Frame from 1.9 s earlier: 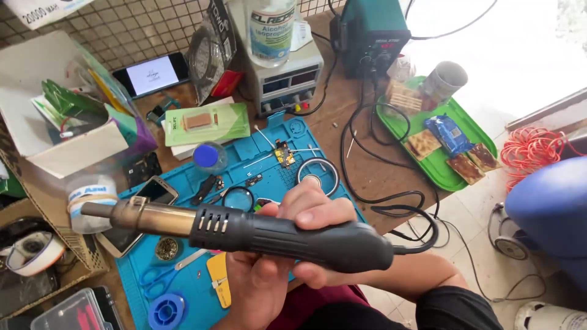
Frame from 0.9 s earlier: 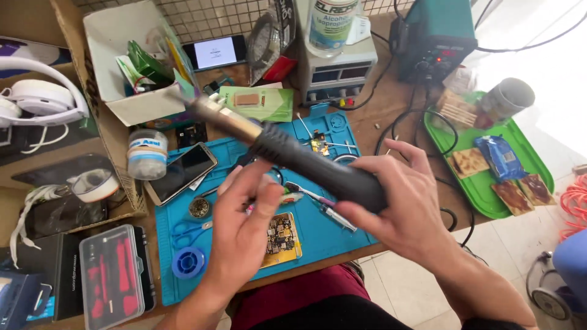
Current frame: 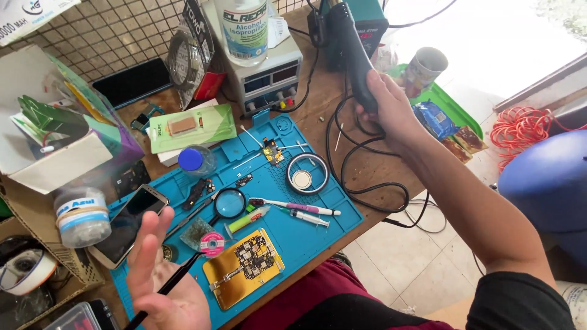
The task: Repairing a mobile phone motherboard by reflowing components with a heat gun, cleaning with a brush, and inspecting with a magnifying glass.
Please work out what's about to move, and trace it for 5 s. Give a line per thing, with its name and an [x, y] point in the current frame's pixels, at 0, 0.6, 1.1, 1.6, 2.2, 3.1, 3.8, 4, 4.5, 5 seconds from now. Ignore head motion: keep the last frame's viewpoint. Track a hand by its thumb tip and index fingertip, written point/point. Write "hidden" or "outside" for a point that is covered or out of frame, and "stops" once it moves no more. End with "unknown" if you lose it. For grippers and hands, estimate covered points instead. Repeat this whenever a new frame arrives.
black hot air gun handpiece: [349, 44] [330, 29] [326, 34] [315, 89] hidden hidden hidden hidden hidden hidden
black curved tweezers: [165, 289] [182, 285] [188, 286] [192, 279] [189, 267] [306, 202] [296, 211] [292, 214] [286, 224] [291, 226]
left hand: [142, 304]/[150, 238] [133, 289]/[173, 254] [165, 284]/[206, 248] [157, 278]/[155, 228] [169, 266]/[172, 214] [205, 265]/[201, 258] [215, 246]/[223, 243] [213, 244]/[218, 244] [208, 242]/[217, 243] [207, 242]/[218, 244]
right hand: [370, 70]/[359, 84] [342, 52]/[336, 66] [333, 53]/[328, 72] [316, 140]/[318, 126] [260, 205]/[260, 215] [304, 204]/[308, 198] [294, 212]/[293, 207] [288, 218]/[287, 211] [279, 228]/[282, 225] [288, 231]/[292, 223]

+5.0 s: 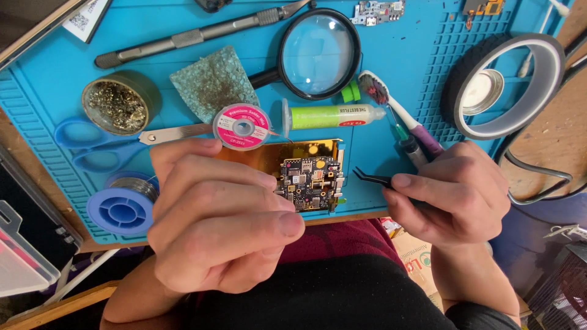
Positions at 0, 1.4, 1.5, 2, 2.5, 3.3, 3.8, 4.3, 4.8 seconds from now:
black curved tweezers: [402, 185] [385, 194] [385, 194] [413, 218] [442, 247] outside outside outside [509, 217]
blue foil snack packet: outside outside outside outside outside outside outside [584, 144] [373, 262]
left hand: [277, 227]/[294, 222] [285, 232]/[231, 230] [300, 252]/[255, 266] [256, 206]/[239, 229] outside outside outside outside outside/[452, 277]
right hand: [391, 189]/[407, 182] [377, 201]/[386, 189] [377, 198]/[388, 189] [404, 226]/[416, 217] [396, 303]/[397, 256] outside unknown

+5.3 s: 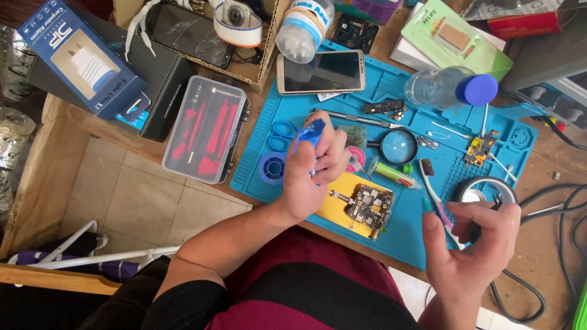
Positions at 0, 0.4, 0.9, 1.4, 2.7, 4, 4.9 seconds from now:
black curved tweezers: [480, 206] [478, 207] [472, 208] [463, 205] hidden [452, 222] [428, 215]
blue foil snack packet: [309, 139] [306, 141] [298, 139] [298, 138] outside hidden hidden
left hand: [314, 142]/[323, 160] [309, 116]/[313, 159] [269, 110]/[310, 146] [278, 108]/[308, 150] [451, 248]/[446, 222] [376, 221]/[374, 212] [341, 207]/[320, 166]
right hand: [432, 212]/[455, 212] [430, 211]/[442, 213] [429, 211]/[437, 215] [422, 213]/[428, 218] outside [437, 216]/[444, 214] [427, 215]/[437, 212]

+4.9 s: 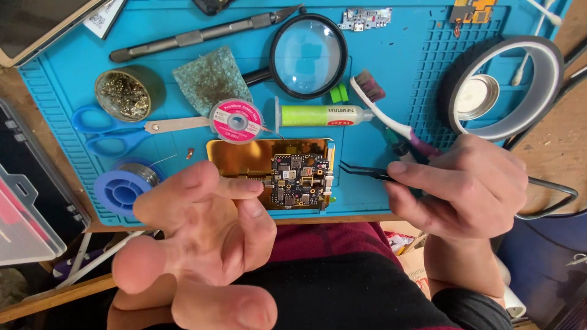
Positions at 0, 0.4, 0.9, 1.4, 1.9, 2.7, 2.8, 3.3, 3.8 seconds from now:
black curved tweezers: [390, 176] [391, 184] [373, 207] [336, 219] [376, 199] [410, 191] [391, 195] [382, 197] [380, 196]
left hand: [260, 209]/[141, 249] [255, 191]/[246, 300] [230, 185]/[100, 303] outside/[27, 93] outside/[46, 92] [39, 290]/[178, 151] [41, 258]/[187, 183] [29, 264]/[169, 234] [37, 282]/[175, 244]
right hand: [388, 177]/[403, 166] [385, 187]/[405, 177] [367, 212]/[390, 208] [328, 225]/[351, 221] [362, 205]/[388, 216] [401, 200]/[424, 207] [386, 200]/[404, 205] [375, 202]/[391, 203] [370, 201]/[385, 200]

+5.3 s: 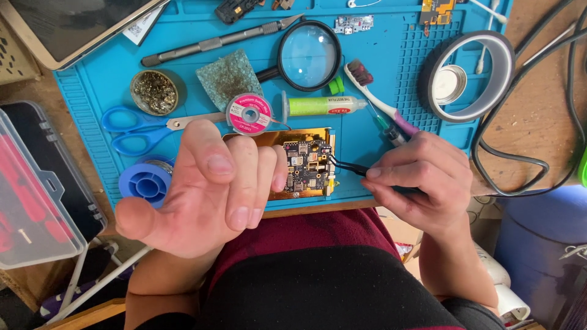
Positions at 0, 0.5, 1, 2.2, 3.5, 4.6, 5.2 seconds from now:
black curved tweezers: [371, 172] [371, 171] [370, 172] [370, 169] [404, 99] stops
left hand: [122, 211]/[222, 180] [123, 212]/[220, 183] [124, 217]/[223, 184] [123, 228]/[225, 189] [225, 324]/[181, 102] outside/[322, 202] outside/[402, 248]
right hand: [364, 180]/[374, 176] [365, 179]/[374, 175] [365, 179]/[375, 175] [367, 178]/[377, 173] [419, 137]/[423, 127] [377, 221]/[359, 211] [396, 216]/[374, 215]

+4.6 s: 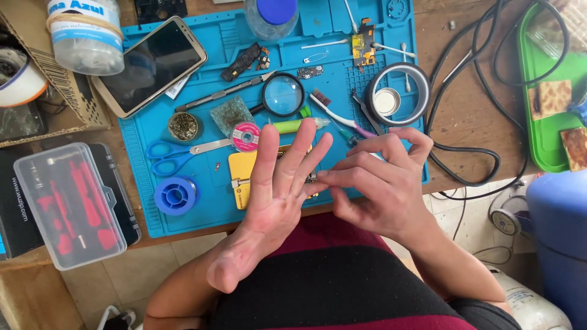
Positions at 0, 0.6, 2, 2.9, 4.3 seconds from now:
clear syringe with green needle: [360, 143] [360, 143] [388, 158] [368, 156] [363, 157]
left hand: [229, 274]/[272, 133] [277, 285]/[308, 139] [226, 196]/[196, 145] [248, 181]/[216, 140] [255, 180]/[230, 141]
right hand: [335, 180]/[323, 178] [349, 177]/[336, 182] [379, 161]/[391, 154] [369, 151]/[381, 144] [362, 152]/[375, 146]

